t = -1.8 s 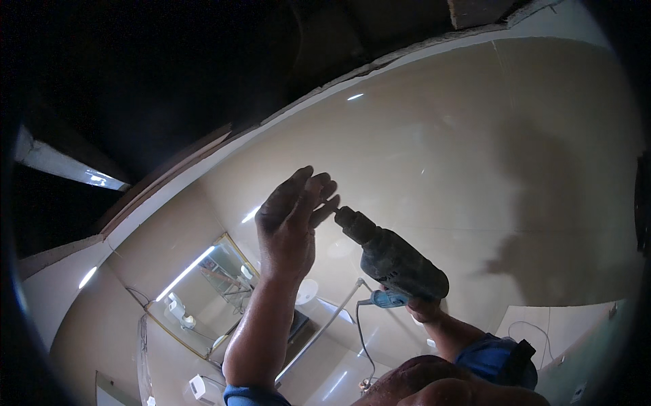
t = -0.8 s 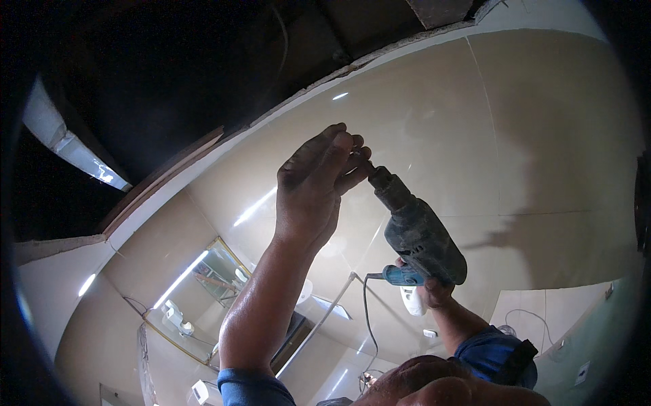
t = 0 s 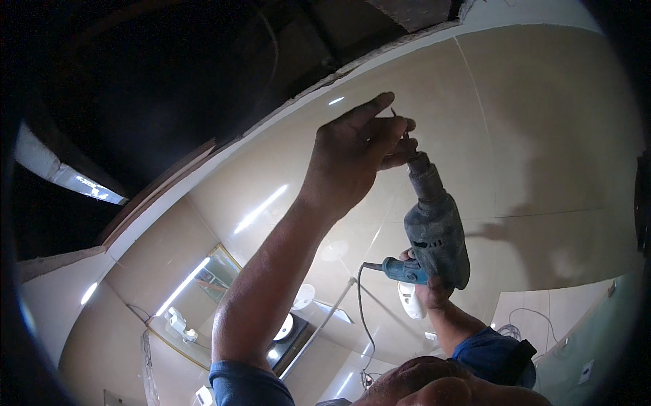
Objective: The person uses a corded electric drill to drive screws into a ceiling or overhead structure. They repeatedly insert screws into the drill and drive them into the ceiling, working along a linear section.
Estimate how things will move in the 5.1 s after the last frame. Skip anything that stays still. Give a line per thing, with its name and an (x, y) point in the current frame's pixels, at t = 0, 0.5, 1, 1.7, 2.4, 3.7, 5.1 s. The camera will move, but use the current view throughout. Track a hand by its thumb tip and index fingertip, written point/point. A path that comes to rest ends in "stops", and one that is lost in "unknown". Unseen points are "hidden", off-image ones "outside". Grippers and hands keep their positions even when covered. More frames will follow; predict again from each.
teal corded electric drill: (435, 233) (445, 227) (443, 222) (466, 218) (470, 213) (517, 191) (511, 202)
black screw: (394, 113) (409, 105) (403, 106) (440, 98) (444, 84) (491, 35) (459, 13)
left hand: (400, 128)/(388, 103) (369, 64)/(336, 26) outside outside (403, 18)/(384, 27) outside/(416, 9) outside
right hand: (429, 282)/(420, 246) (439, 276)/(429, 239) (437, 270)/(437, 234) (457, 270)/(447, 235) (460, 265)/(453, 228) (497, 252)/(502, 206) (488, 267)/(502, 208)

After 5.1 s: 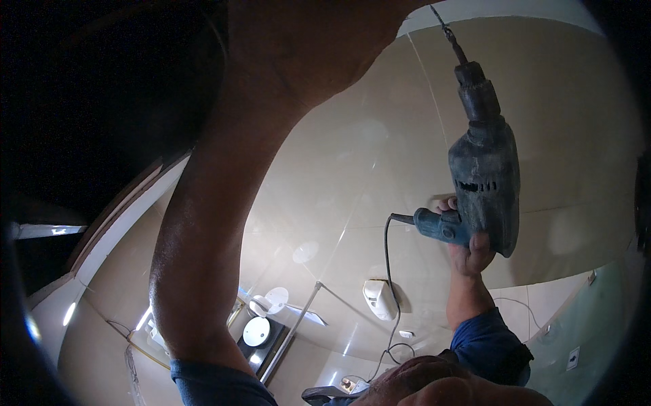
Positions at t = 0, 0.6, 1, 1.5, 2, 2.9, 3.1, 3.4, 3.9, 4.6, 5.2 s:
teal corded electric drill: (484, 179) (478, 181) (481, 180) (476, 176) (474, 172) (472, 166) (470, 166) (472, 210) (409, 215) (366, 256) (371, 249)
black screw: (437, 16) (426, 14) (420, 8) (413, 5) hidden hidden hidden hidden hidden hidden hidden
left hand: outside (510, 9)/outside outside outside outside outside outside outside unknown
right hand: (471, 237)/(475, 186) (466, 244)/(466, 194) (463, 241)/(459, 203) (453, 238)/(456, 200) (452, 231)/(454, 196) (444, 228)/(461, 187) (448, 225)/(460, 184) (451, 254)/(466, 207) (416, 276)/(393, 229) (386, 236)/(359, 216) (403, 251)/(360, 233)

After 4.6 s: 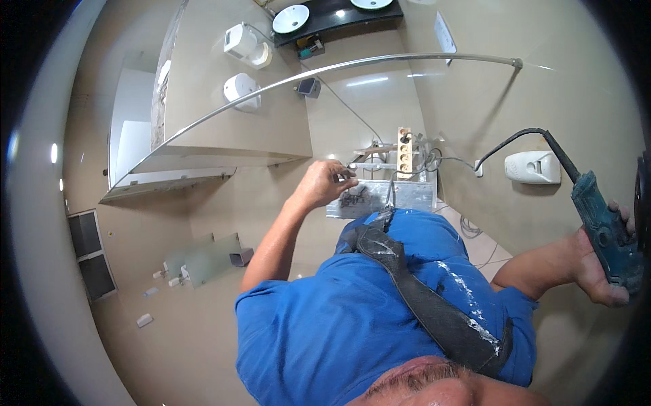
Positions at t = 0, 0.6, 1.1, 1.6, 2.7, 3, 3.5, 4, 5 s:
teal corded electric drill: (616, 239) (622, 259) (618, 233) (621, 276) (575, 366) (550, 402) outside outside hidden
left hand: (356, 183)/(352, 177) (368, 185)/(362, 181) (496, 114)/(496, 96) unknown

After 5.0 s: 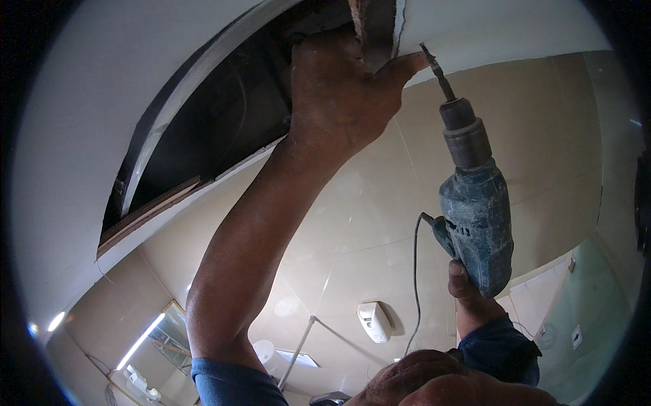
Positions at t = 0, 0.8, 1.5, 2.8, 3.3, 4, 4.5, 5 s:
teal corded electric drill: (476, 217) (478, 210) (481, 207) (484, 207) (483, 204) stops
left hand: (415, 57)/(394, 45) (414, 63)/(391, 59) (418, 61)/(396, 61) (424, 63)/(397, 60) (415, 62)/(399, 61) (399, 59)/(391, 50) (396, 60)/(390, 52) (399, 62)/(387, 54)
right hand: (443, 274)/(490, 224) (447, 261)/(499, 224) (454, 264)/(503, 228) (462, 274)/(508, 230) (464, 272)/(504, 227) (471, 273)/(504, 224) (477, 275)/(505, 224) (525, 220)/(487, 201)

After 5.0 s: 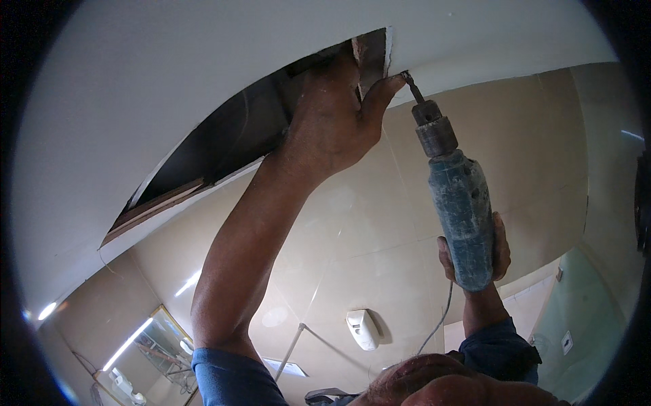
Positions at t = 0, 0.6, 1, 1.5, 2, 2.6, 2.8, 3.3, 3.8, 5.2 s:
teal corded electric drill: (461, 205) (462, 205) (464, 207) (446, 224) (404, 231) (368, 227) (364, 220) (353, 225) (358, 228) (362, 230)
left hand: (386, 84)/(377, 77) (389, 85)/(380, 78) (389, 87)/(378, 81) (410, 90)/(381, 62) (332, 181)/(312, 147) (315, 350)/(301, 338) (331, 402)/(317, 396) outside outside outside
right hand: (500, 222)/(464, 205) (452, 260)/(490, 216) (444, 250)/(494, 217) (429, 263)/(458, 231) (413, 268)/(403, 241) (398, 235)/(366, 246) (397, 223)/(363, 238) (378, 221)/(350, 239) (380, 223)/(354, 236) (380, 224)/(356, 235)

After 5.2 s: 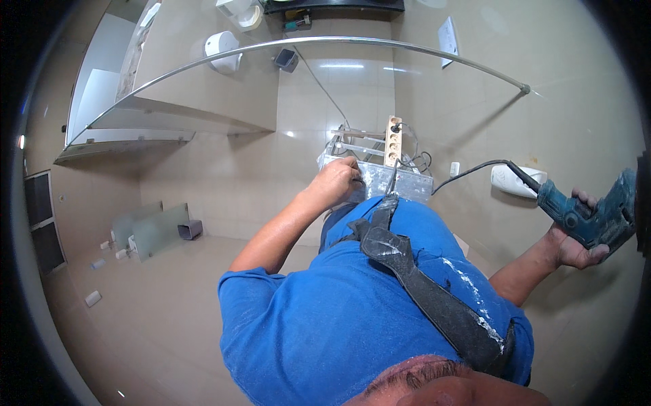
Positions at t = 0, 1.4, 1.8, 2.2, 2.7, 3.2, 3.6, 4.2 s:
teal corded electric drill: (608, 217) (599, 235) (600, 268) (600, 268) (598, 274) (597, 274) (593, 272) (596, 286)
right hand: (603, 254)/(605, 199) (575, 266)/(593, 227) (574, 283)/(596, 260) (577, 282)/(595, 260) (575, 279)/(594, 266) (574, 274)/(592, 270) (573, 269)/(586, 275) (579, 277)/(594, 276)

